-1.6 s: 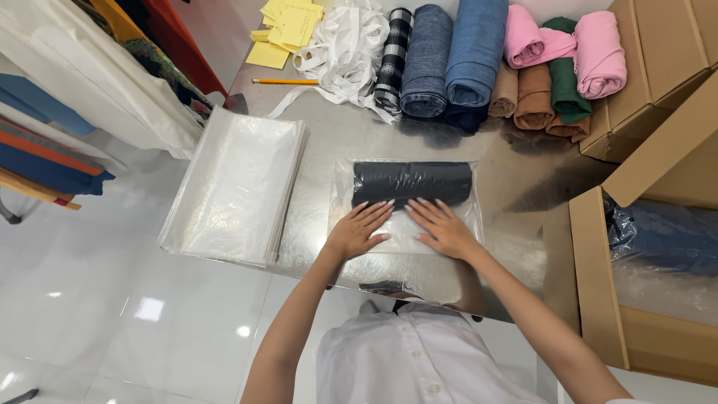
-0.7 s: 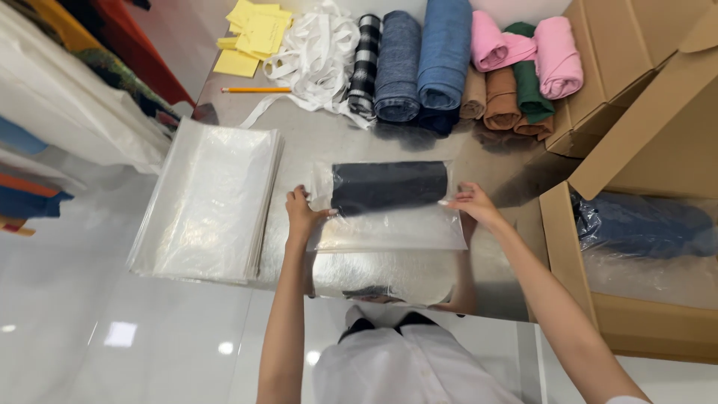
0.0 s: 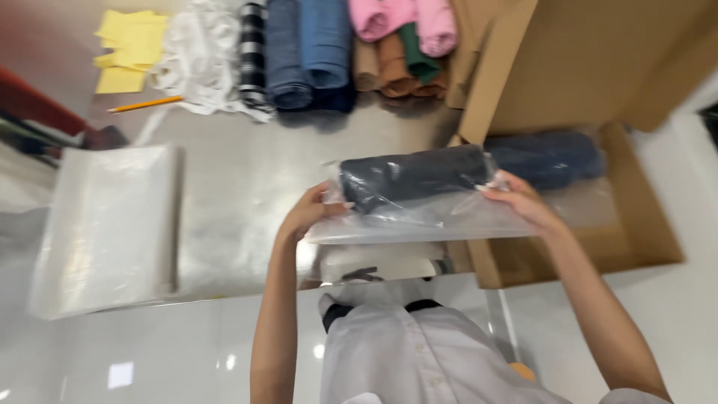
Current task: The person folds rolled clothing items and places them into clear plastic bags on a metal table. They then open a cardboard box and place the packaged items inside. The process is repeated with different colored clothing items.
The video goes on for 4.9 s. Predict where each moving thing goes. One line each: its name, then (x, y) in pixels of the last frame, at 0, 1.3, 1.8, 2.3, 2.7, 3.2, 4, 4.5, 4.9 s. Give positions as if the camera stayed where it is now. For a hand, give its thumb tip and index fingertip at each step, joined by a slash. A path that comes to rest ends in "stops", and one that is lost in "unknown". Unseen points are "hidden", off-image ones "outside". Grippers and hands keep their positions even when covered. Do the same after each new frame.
black rolled garment in clear bag: (415, 189) (543, 209) (541, 210) (539, 208) (536, 209) (532, 211) (529, 211) (546, 211) (547, 213)
left hand: (348, 207)/(343, 194) (560, 236)/(563, 228) (535, 256)/(534, 251) (513, 228)/(505, 189) (503, 203)/(501, 174) (539, 227)/(539, 231) (507, 233)/(511, 245) (522, 228)/(510, 230) (448, 207)/(448, 204)
right hand: (481, 191)/(488, 182) (586, 229)/(590, 223) (573, 224)/(573, 209) (561, 226)/(550, 191) (553, 217)/(556, 186) (578, 229)/(569, 230) (577, 225)/(575, 233) (534, 232)/(521, 225) (460, 223)/(447, 206)

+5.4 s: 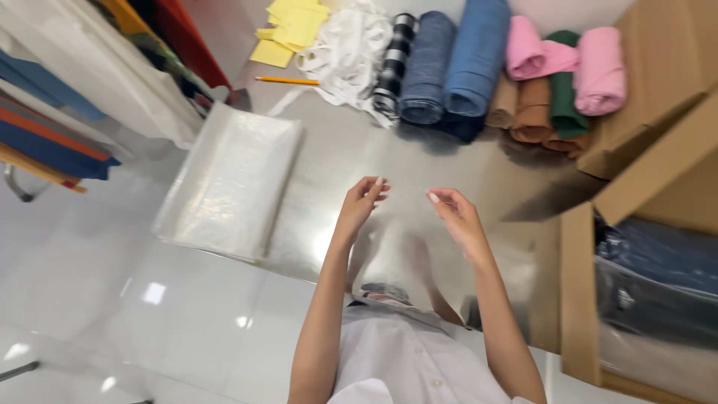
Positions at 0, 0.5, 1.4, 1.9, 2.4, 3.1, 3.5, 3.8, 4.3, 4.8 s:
clear plastic zip bag: (232, 183) (237, 184) (302, 189) (400, 209) (438, 197) (349, 195) (355, 199) (351, 198) (347, 193) (340, 196)
left hand: (382, 179)/(387, 182) (285, 187)/(274, 170) (346, 169)/(345, 169) (435, 182)/(436, 185) (423, 171)/(423, 173) (256, 164)/(243, 149) (406, 192)/(403, 189) (427, 196)/(418, 196) (420, 184)/(423, 193) (409, 233)/(400, 226)
right hand: (433, 198)/(430, 190) (394, 185)/(396, 179) (380, 187)/(375, 181) (465, 191)/(445, 189) (481, 194)/(464, 194) (436, 202)/(442, 203) (437, 197)/(440, 196) (430, 197)/(423, 196) (420, 218)/(421, 220) (416, 207)/(417, 211)

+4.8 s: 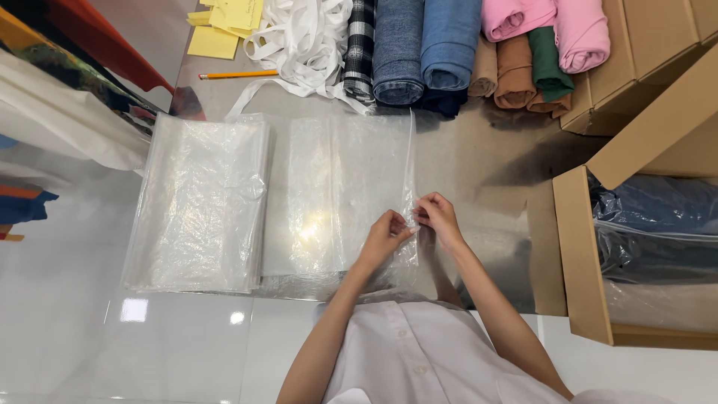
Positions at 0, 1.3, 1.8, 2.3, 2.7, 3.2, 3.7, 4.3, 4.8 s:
left hand: (416, 231)/(404, 224) (411, 241)/(412, 245) (412, 235)/(412, 236) (431, 238)/(415, 233) (407, 204)/(404, 217) (386, 211)/(386, 226) (406, 226)/(403, 239) (392, 214)/(387, 231) (408, 212)/(400, 231)
right hand: (418, 201)/(419, 204) (423, 224)/(422, 241) (420, 217)/(420, 231) (435, 184)/(436, 195) (422, 161)/(423, 171) (417, 115)/(419, 128) (424, 130)/(426, 138) (409, 149)/(412, 158) (409, 199)/(414, 191)

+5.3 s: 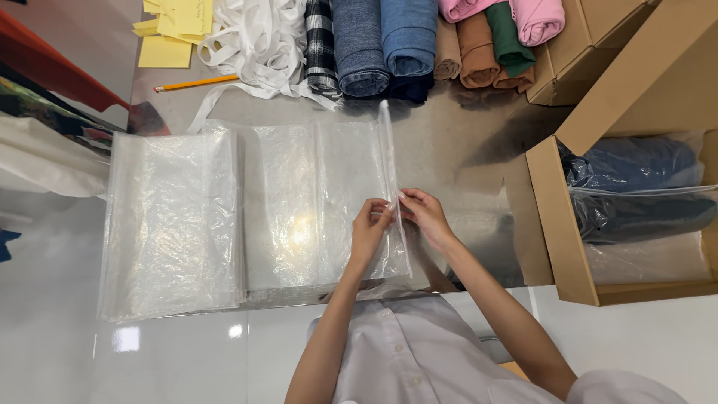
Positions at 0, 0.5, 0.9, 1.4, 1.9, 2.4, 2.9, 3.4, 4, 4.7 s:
clear plastic zip bag: (319, 206) (325, 202) (327, 206) (328, 212) (342, 202) (339, 204) (349, 198) (351, 199) (340, 209) (338, 203)
pink rolled garment with loose flap: (463, 7) (463, 7) (463, 7) (463, 7) (463, 7) (463, 7) (463, 7) outside (472, 4) (465, 156)
left hand: (393, 206)/(387, 205) (401, 192)/(402, 198) (403, 195)/(404, 200) (404, 186)/(399, 191) (377, 171)/(370, 170) (407, 157)/(394, 174) (416, 149)/(398, 169) (420, 149)/(401, 170) (406, 159)/(392, 179) (404, 157)/(390, 171)
right hand: (399, 195)/(397, 191) (404, 189)/(401, 188) (411, 188)/(411, 185) (418, 199)/(419, 194) (443, 186)/(444, 180) (504, 98)/(503, 101) (519, 37)/(555, 38) (445, 15)/outside (473, 23)/(491, 26) (496, 158)/(494, 161)

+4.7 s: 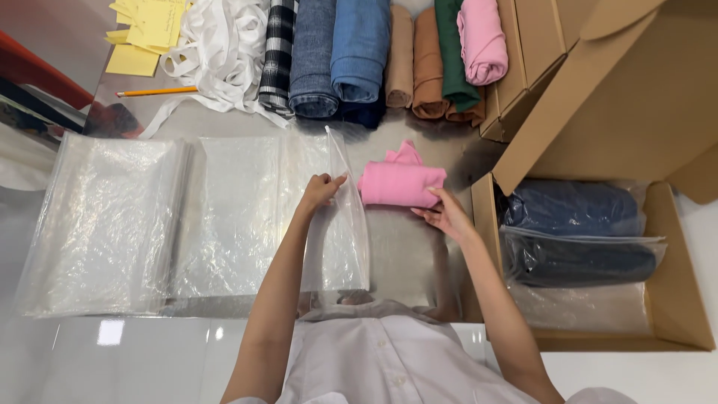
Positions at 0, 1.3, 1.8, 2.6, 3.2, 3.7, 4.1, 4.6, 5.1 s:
clear plastic zip bag: (276, 217) (274, 218) (275, 214) (275, 216) (269, 220) (295, 217) (295, 225) (276, 243) (271, 247)
pink rolled garment with loose flap: (401, 183) (397, 191) (375, 188) (392, 177) (365, 198) (323, 212) (295, 201) (242, 195) (241, 194)
left hand: (346, 178)/(334, 191) (352, 198)/(340, 199) (358, 217)/(350, 207) (370, 217)/(359, 218) (327, 207)/(335, 215) (383, 224)/(386, 225) (378, 254)/(374, 266) (330, 294)/(321, 315) (329, 300)/(320, 317)
right hand: (427, 188)/(431, 190) (382, 185)/(400, 175) (380, 182)/(399, 178) (399, 191)/(398, 184) (376, 206)/(380, 191) (351, 213)/(359, 200) (318, 216)/(331, 206) (250, 206)/(271, 201) (335, 249)/(340, 239)

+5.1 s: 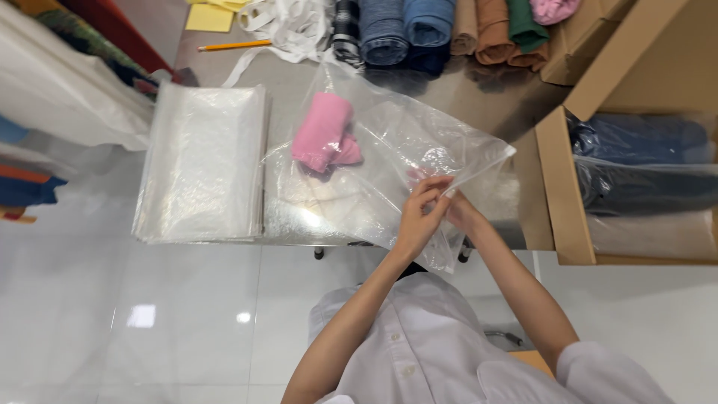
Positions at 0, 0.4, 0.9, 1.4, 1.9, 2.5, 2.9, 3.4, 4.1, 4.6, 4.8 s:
clear plastic zip bag: (376, 166) (389, 165) (381, 170) (396, 175) (392, 174) (384, 175) (376, 178) (390, 192) (400, 198) (393, 196) (392, 195)
pink rolled garment with loose flap: (322, 132) (322, 132) (322, 132) (322, 132) (322, 132) (322, 132) (318, 127) (338, 129) (348, 133) (342, 131) (339, 131)
left hand: (453, 195)/(443, 213) (470, 203)/(457, 215) (498, 222)/(483, 220) (394, 156)/(385, 133) (388, 165)/(387, 148) (377, 143)/(375, 137) (426, 181)/(407, 164) (510, 215)/(534, 239) (502, 211)/(515, 231) (483, 222)/(495, 230) (454, 236)/(459, 241)
right hand: (427, 174)/(428, 168) (511, 171)/(503, 172) (484, 186)/(485, 181) (487, 189)/(488, 187) (490, 193)/(493, 191) (498, 180)/(494, 185) (494, 168)/(493, 169) (504, 210)/(501, 216) (505, 220)/(509, 228) (495, 219)/(502, 223) (498, 212)/(513, 216)

